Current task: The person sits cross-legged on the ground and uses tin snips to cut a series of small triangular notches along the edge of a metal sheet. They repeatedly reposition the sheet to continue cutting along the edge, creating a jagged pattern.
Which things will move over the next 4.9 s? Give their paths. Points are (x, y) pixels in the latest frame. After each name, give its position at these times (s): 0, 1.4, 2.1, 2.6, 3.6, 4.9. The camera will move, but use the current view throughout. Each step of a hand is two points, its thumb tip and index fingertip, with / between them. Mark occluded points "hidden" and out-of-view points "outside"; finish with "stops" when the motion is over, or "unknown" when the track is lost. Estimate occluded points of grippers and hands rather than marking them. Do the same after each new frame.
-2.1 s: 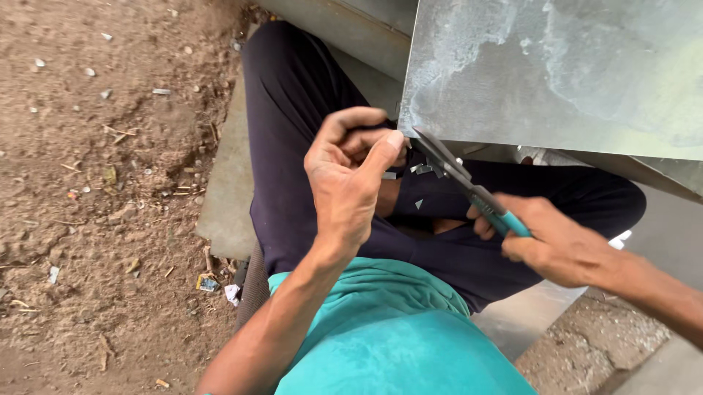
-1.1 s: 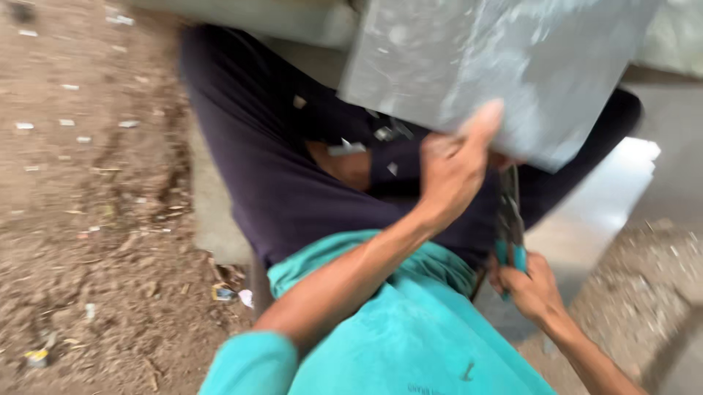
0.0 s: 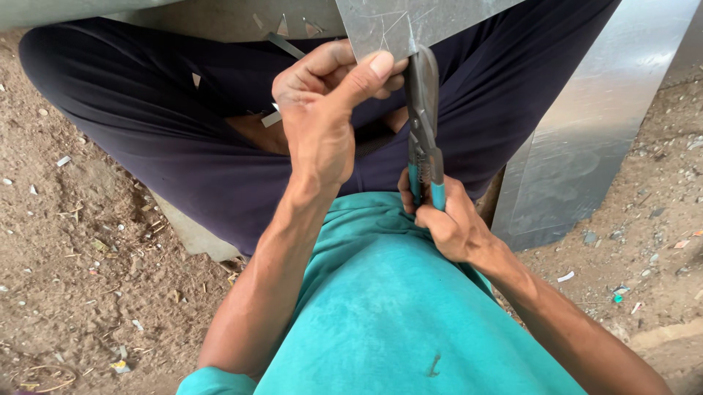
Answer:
tin snips with teal handles: (425, 143) (449, 127) (479, 104) (487, 98) (362, 140) (418, 135)
galvanized metal sheet with white streaks: (417, 16) outside outside outside (138, 106) (156, 64)
left hand: (383, 63)/(384, 53) outside (470, 9)/(464, 0) (477, 9)/outside (235, 144)/(238, 138) (233, 122)/(204, 114)
right hand: (423, 216)/(407, 196) (453, 194)/(442, 194) (464, 179)/(443, 149) (472, 179)/(457, 172) (406, 217)/(363, 162) (451, 178)/(448, 173)

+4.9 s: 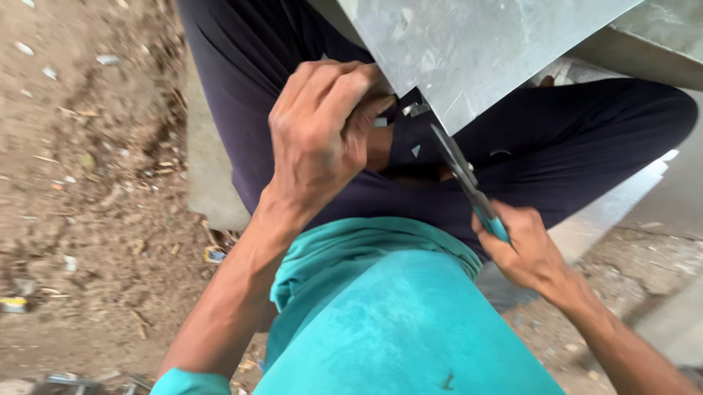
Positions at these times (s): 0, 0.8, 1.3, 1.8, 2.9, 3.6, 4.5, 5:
tin snips with teal handles: (470, 187) (531, 160) (531, 155) (498, 169) (507, 215) (521, 191) (511, 201) (488, 207)
galvanized metal sheet with white streaks: (478, 44) outside (439, 7) outside (414, 47) (420, 42) (423, 17) outside
left hand: (388, 106)/(373, 87) (551, 119)/(548, 106) (550, 120)/(548, 105) (542, 114)/(530, 103) (455, 144)/(451, 109) (448, 145)/(432, 106) (357, 27)/(354, 30) (270, 58)/(291, 54)
right hand: (485, 232)/(482, 227) (491, 222)/(479, 180) (491, 216)/(477, 196) (475, 239)/(460, 195) (501, 271)/(485, 242) (537, 253)/(514, 216) (518, 243)/(522, 241) (487, 261)/(480, 255)

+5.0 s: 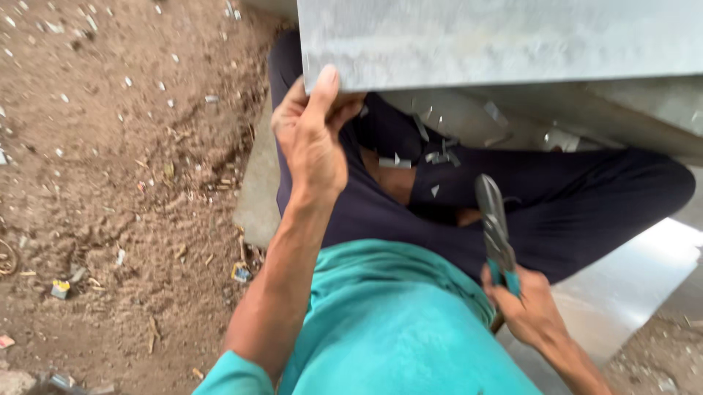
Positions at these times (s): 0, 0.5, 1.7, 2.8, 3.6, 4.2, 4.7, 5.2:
tin snips with teal handles: (497, 239) (439, 198) (491, 213) (489, 206) (499, 201) (483, 226) (449, 199) (486, 200)
galvanized metal sheet with white streaks: (500, 39) (501, 73) (439, 95) (391, 69) (495, 81) (471, 98) (424, 97) (451, 95)
left hand: (337, 80)/(350, 81) (409, 126)/(410, 108) (501, 150)/(504, 143) (491, 137)/(479, 134) (532, 145)/(526, 134) (494, 132)/(492, 131) (392, 153)/(369, 105) (433, 160)/(424, 119)
right hand: (493, 290)/(488, 285) (439, 261)/(423, 235) (465, 270)/(459, 228) (492, 249)/(489, 243) (465, 248)/(458, 229) (466, 274)/(454, 254) (475, 256)/(447, 218) (506, 247)/(503, 244)

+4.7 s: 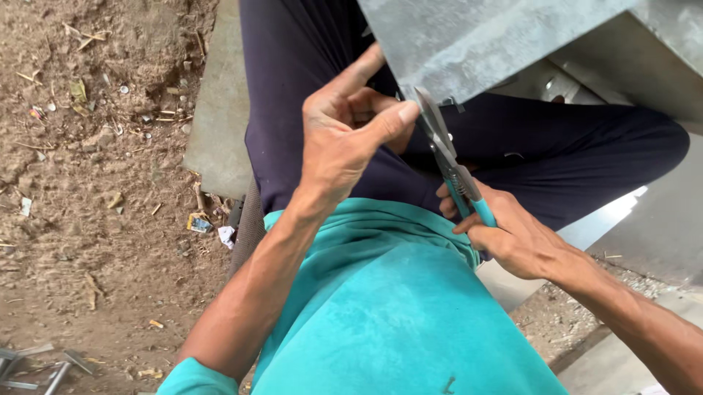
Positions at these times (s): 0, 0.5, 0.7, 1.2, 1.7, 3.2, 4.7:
tin snips with teal handles: (455, 170) (491, 174) (527, 208) (449, 177) (450, 169) (486, 202) (522, 134)
galvanized metal sheet with white streaks: (478, 38) (509, 43) (515, 63) (573, 94) (594, 101) (599, 235) (599, 235)
left hand: (409, 110)/(387, 41) (457, 125)/(451, 69) (516, 147)/(522, 123) (449, 91)/(449, 78) (464, 105)/(422, 85) outside (442, 69)/(406, 54)
right hand: (478, 236)/(447, 189) (506, 227)/(501, 223) (518, 260)/(509, 246) (451, 246)/(433, 216) (460, 231)/(449, 223) (462, 244)/(450, 236) (580, 170)/(567, 173)

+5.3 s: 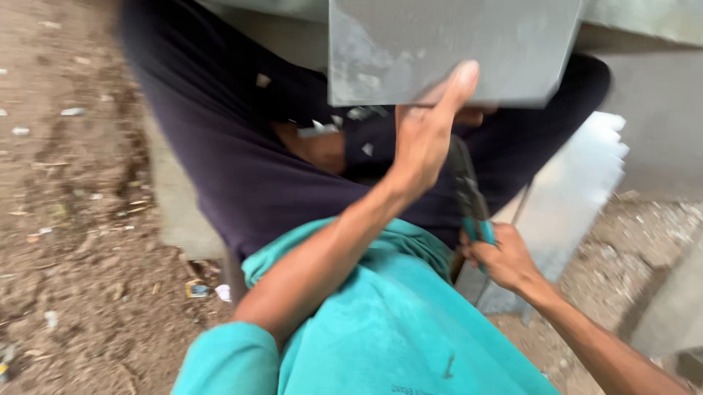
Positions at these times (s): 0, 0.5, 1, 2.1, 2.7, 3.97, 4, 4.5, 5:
tin snips with teal handles: (470, 200) (461, 180) (469, 175) (495, 176) (417, 176) (413, 160) (417, 159) (475, 182) (483, 178)
smooth gray metal sheet with pale spots: (453, 49) (470, 89) (452, 97) (391, 50) (368, 66) (360, 65) (361, 63) (352, 27) (405, 40)
left hand: (461, 84)/(456, 100) (412, 121)/(418, 106) (389, 43)/(374, 83) (515, 102)/(512, 92) (348, 132)/(314, 79) (343, 139)/(320, 84) (340, 141)/(327, 85) (467, 110)/(458, 108) (497, 125)/(492, 117)
right hand: (478, 249)/(472, 252) (479, 235)/(462, 216) (499, 214)/(495, 218) (477, 227)/(465, 224) (448, 238)/(413, 198) (443, 210)/(431, 205) (446, 211)/(433, 203) (460, 243)/(443, 212) (465, 232)/(452, 197)

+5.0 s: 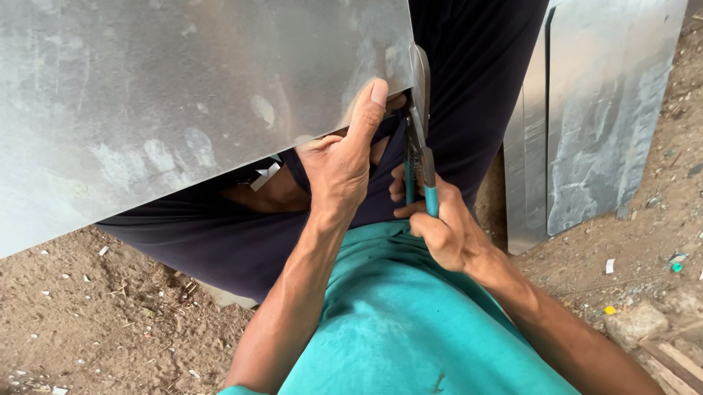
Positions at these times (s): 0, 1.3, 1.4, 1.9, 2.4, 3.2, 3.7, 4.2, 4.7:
tin snips with teal handles: (420, 143) (421, 158) (419, 159) (423, 156) (431, 154) (443, 147) (406, 172) (327, 191) (344, 182)
smooth gray metal sheet with pale spots: (192, 93) (94, 130) (84, 137) (109, 119) (118, 113) (122, 112) (111, 124) (184, 123) (198, 125)
left hand: (377, 98)/(372, 84) (342, 155)/(332, 131) (340, 164)/(325, 136) (332, 139)/(318, 131) (343, 130)/(333, 113) (135, 159)/(167, 143) outside/(25, 243) (182, 210)/(194, 191) (125, 162)/(176, 187)
right hand: (419, 222)/(396, 180) (433, 218)/(425, 210) (432, 218)/(423, 210) (431, 217)/(420, 209) (435, 214)/(422, 207) (439, 207)/(424, 198) (424, 228)/(412, 218) (367, 259)/(352, 229) (378, 235)/(378, 234)

